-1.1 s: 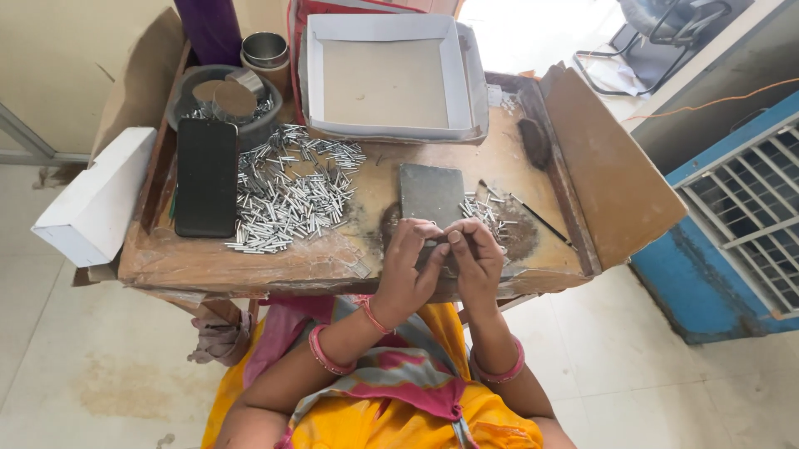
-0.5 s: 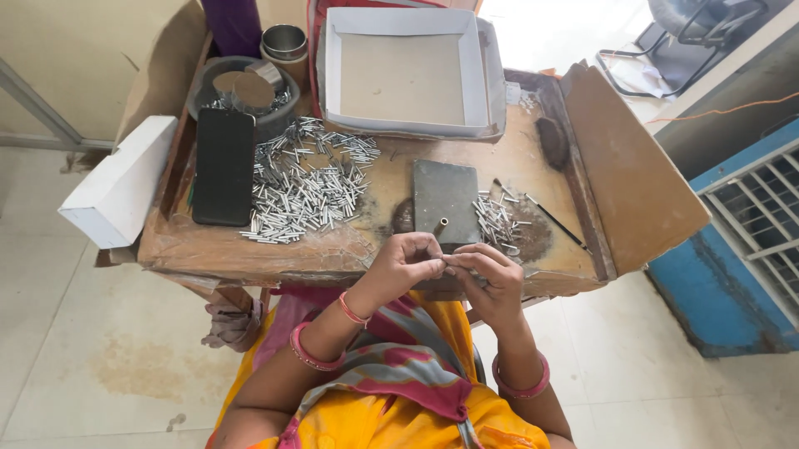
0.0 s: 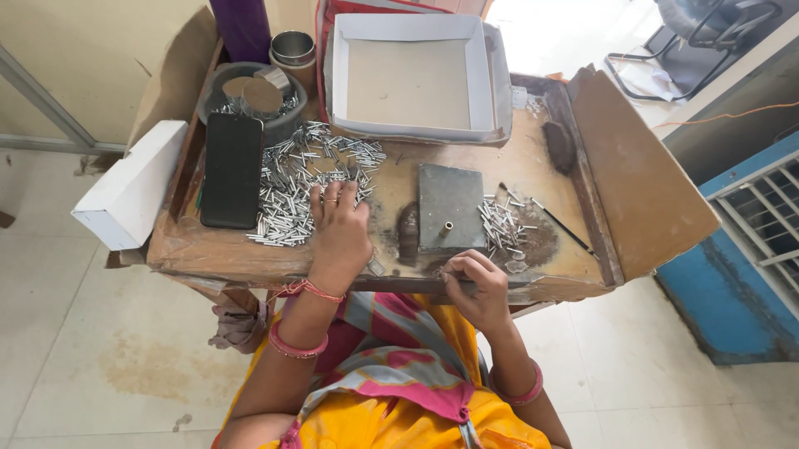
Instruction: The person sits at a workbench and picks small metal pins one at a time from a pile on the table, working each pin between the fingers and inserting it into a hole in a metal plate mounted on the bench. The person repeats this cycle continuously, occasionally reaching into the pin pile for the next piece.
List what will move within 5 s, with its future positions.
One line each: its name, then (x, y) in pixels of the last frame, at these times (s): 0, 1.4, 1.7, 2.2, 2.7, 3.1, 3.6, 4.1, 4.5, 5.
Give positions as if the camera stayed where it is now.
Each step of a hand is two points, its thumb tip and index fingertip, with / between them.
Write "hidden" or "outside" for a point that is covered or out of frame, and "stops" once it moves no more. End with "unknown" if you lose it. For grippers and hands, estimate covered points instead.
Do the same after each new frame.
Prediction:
left hand: (359, 221)/(363, 212) (448, 274)/(455, 267) (456, 276)/(448, 271) (455, 276)/(445, 271) (457, 275)/(452, 271) (458, 272)/(454, 277) (463, 280)/(455, 275) (467, 280)/(452, 283) (463, 278)/(451, 281) (458, 272)/(448, 285)
right hand: (449, 276)/(450, 269) (474, 280)/(473, 273) (478, 279)/(477, 272) (469, 279)/(470, 275) (475, 282)/(477, 267) (475, 281)/(480, 272) (474, 285)/(481, 278) (472, 283)/(478, 279) (467, 282)/(474, 277) (465, 274)/(466, 265)

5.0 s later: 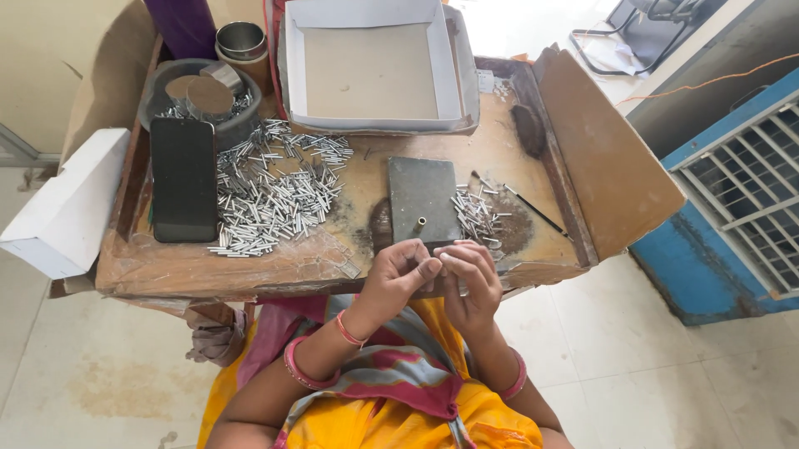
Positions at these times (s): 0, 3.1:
small metal pin: (436, 257) (364, 193)
left hand: (434, 261)/(425, 274) (363, 195)/(357, 187)
right hand: (441, 263)/(441, 254) (502, 321)/(484, 313)

